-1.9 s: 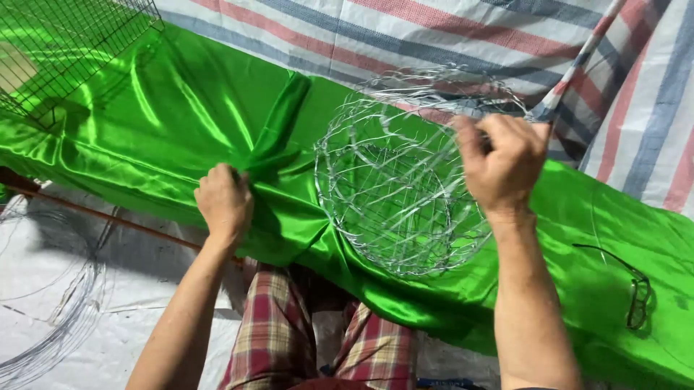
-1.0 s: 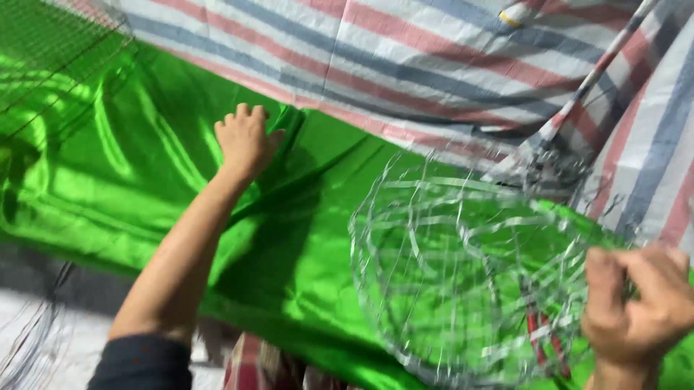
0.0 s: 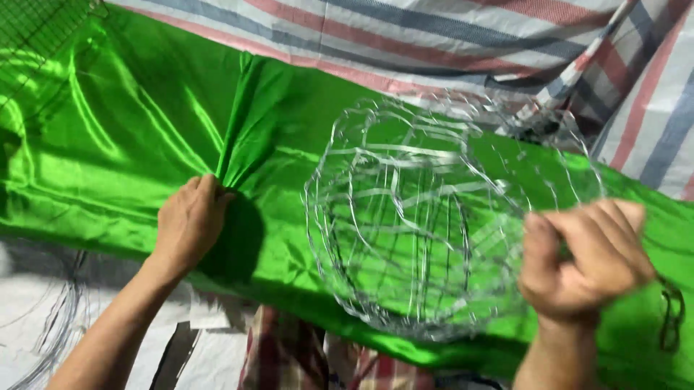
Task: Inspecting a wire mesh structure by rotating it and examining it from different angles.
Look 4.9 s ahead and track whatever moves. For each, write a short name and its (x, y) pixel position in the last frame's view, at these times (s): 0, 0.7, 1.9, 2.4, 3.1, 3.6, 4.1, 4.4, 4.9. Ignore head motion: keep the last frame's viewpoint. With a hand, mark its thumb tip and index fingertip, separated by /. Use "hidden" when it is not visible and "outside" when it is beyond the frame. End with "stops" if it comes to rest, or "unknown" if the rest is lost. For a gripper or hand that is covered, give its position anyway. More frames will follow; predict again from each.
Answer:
silver wire mesh basket: (445, 214) (419, 216) (411, 214) (417, 211) (390, 235) (423, 228) (406, 211) (437, 212) (439, 200)
green satin cloth: (325, 195) (368, 216) stops
left hand: (227, 198)/(213, 197) (304, 197)/(301, 154) (285, 114)/(321, 114) (284, 129)/(305, 124) (299, 108)/(329, 150) (295, 211)/(303, 181) (275, 120)/(288, 123) (337, 276)/(304, 217) (292, 224)/(291, 170)
right hand: (534, 211)/(534, 238) (552, 252)/(513, 207) (521, 272)/(489, 239) (527, 278)/(493, 240) (494, 339)/(478, 292) (540, 187)/(492, 170) (529, 238)/(494, 212) (551, 163)/(512, 145) (532, 172)/(515, 154)

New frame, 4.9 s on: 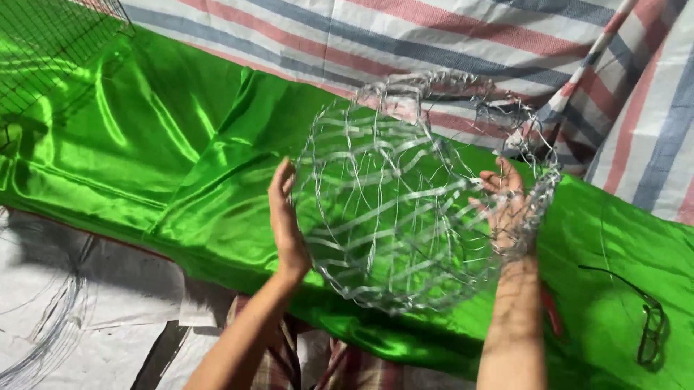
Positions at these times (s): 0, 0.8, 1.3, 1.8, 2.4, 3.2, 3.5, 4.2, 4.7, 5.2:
silver wire mesh basket: (421, 193) (405, 195) (406, 195) (411, 226) (421, 208) (399, 184) (400, 186) (409, 194) (409, 177) (414, 177)
left hand: (280, 199)/(285, 157) (283, 191)/(293, 168) (299, 187)/(310, 206) (428, 113)/(397, 61) (386, 188)/(367, 141) (378, 293)/(365, 286) (382, 301)/(370, 284) (371, 300)/(359, 291) (338, 269)/(344, 264) (414, 297)/(407, 280)
right hand: (514, 174)/(501, 160) (513, 241)/(525, 208) (519, 236)/(513, 210) (519, 161)/(531, 115) (520, 209)/(556, 161) (390, 278)/(417, 270) (426, 282)/(444, 265) (515, 246)/(486, 234) (440, 275)/(443, 256) (427, 272)/(437, 271)

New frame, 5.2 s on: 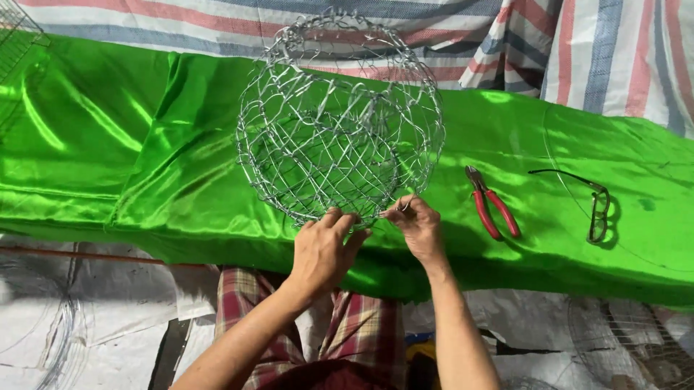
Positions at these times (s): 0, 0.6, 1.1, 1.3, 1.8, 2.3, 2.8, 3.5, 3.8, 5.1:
silver wire mesh basket: (340, 125) (340, 122) (339, 120) (341, 123) (335, 108) (329, 113) (329, 112) (333, 114) (326, 113) (321, 116)
left hand: (365, 234)/(357, 221) (358, 220)/(347, 226) (357, 223)/(347, 229) (354, 222)/(345, 232) (287, 188)/(280, 190) (336, 218)/(327, 207) (334, 215)/(329, 207) (344, 221)/(328, 216) (296, 218)/(275, 201) (316, 224)/(299, 221)
right hand: (380, 215)/(389, 211) (396, 211)/(399, 201) (401, 199)/(407, 192) (445, 169)/(432, 166) (382, 209)/(378, 201) (362, 216)/(372, 214) (407, 203)/(415, 208) (389, 201)/(399, 195) (432, 185)/(435, 172) (352, 229)/(366, 223)

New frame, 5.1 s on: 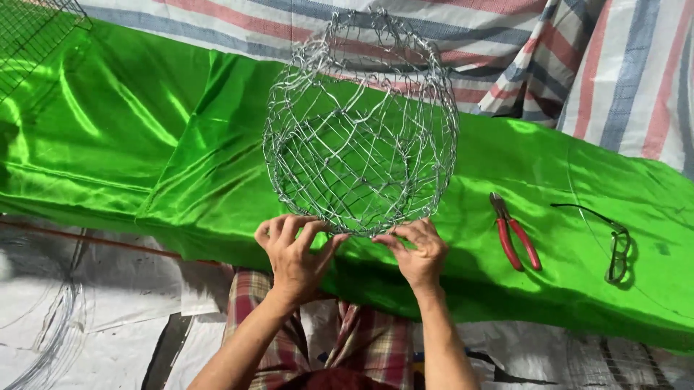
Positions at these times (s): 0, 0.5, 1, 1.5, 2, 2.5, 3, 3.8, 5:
silver wire mesh basket: (361, 126) (361, 124) (363, 124) (372, 125) (371, 120) (374, 120) (377, 121) (369, 125) (370, 130)
left hand: (345, 232)/(329, 228) (343, 227)/(328, 226) (346, 231)/(328, 234) (359, 216)/(339, 203) (357, 211)/(334, 209) (352, 204)/(326, 202) (353, 205)/(327, 201) (343, 209)/(324, 208) (400, 217)/(392, 218)
right hand: (375, 239)/(390, 234) (394, 226)/(420, 204) (400, 214)/(417, 218) (413, 219)/(417, 190) (417, 197)/(425, 196) (409, 208)/(444, 174) (401, 205)/(447, 173) (411, 196)/(453, 171) (403, 211)/(425, 188)

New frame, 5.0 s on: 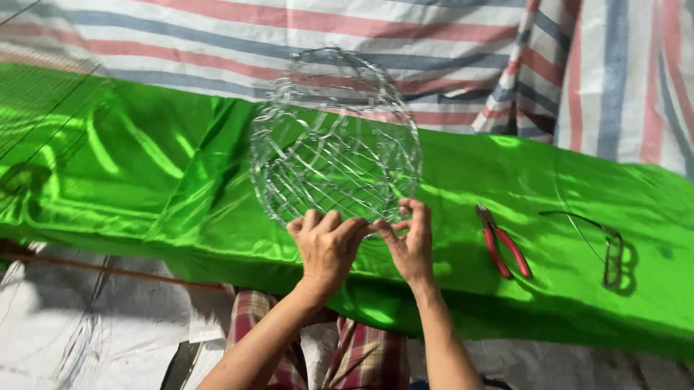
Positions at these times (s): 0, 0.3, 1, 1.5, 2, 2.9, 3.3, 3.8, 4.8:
silver wire mesh basket: (336, 146) (329, 152) (329, 161) (341, 167) (351, 165) (339, 165) (341, 160) (338, 158) (344, 159)
left hand: (369, 224)/(362, 225) (364, 220)/(361, 229) (280, 27)/(282, 5) (364, 96)/(361, 71) (387, 111)/(369, 85) (255, 100)/(288, 121) (260, 201)/(238, 187) (306, 237)/(287, 229) (324, 226)/(296, 224)
right hand: (375, 219)/(400, 199) (377, 220)/(401, 208) (394, 220)/(419, 190) (409, 218)/(437, 190) (415, 206)/(439, 173) (409, 235)/(429, 215) (379, 261)/(400, 237) (330, 245)/(361, 243) (337, 237)/(367, 250)

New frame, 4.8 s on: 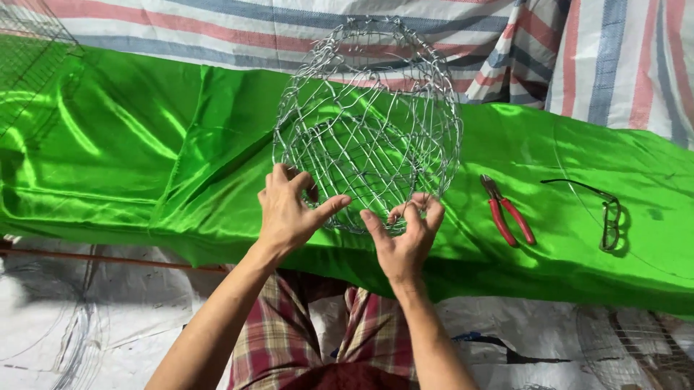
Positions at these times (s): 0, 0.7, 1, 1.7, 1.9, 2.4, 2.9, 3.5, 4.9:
silver wire mesh basket: (367, 128) (359, 117) (354, 115) (355, 121) (354, 123) (352, 114) (369, 131) (357, 121) (347, 141)
left hand: (348, 201)/(315, 199) (262, 125)/(261, 110) (293, 194)/(265, 179) (354, 210)/(323, 205) (354, 208)/(322, 213) (260, 131)/(248, 113) (273, 137)/(271, 114) (350, 225)/(320, 173) (237, 101)/(262, 99)
right hand: (361, 211)/(392, 222) (400, 201)/(422, 183) (392, 224)/(421, 205) (367, 221)/(406, 195) (368, 222)/(407, 199) (443, 157)/(441, 146) (419, 197)/(449, 182) (388, 215)/(408, 201) (406, 212)/(436, 187)

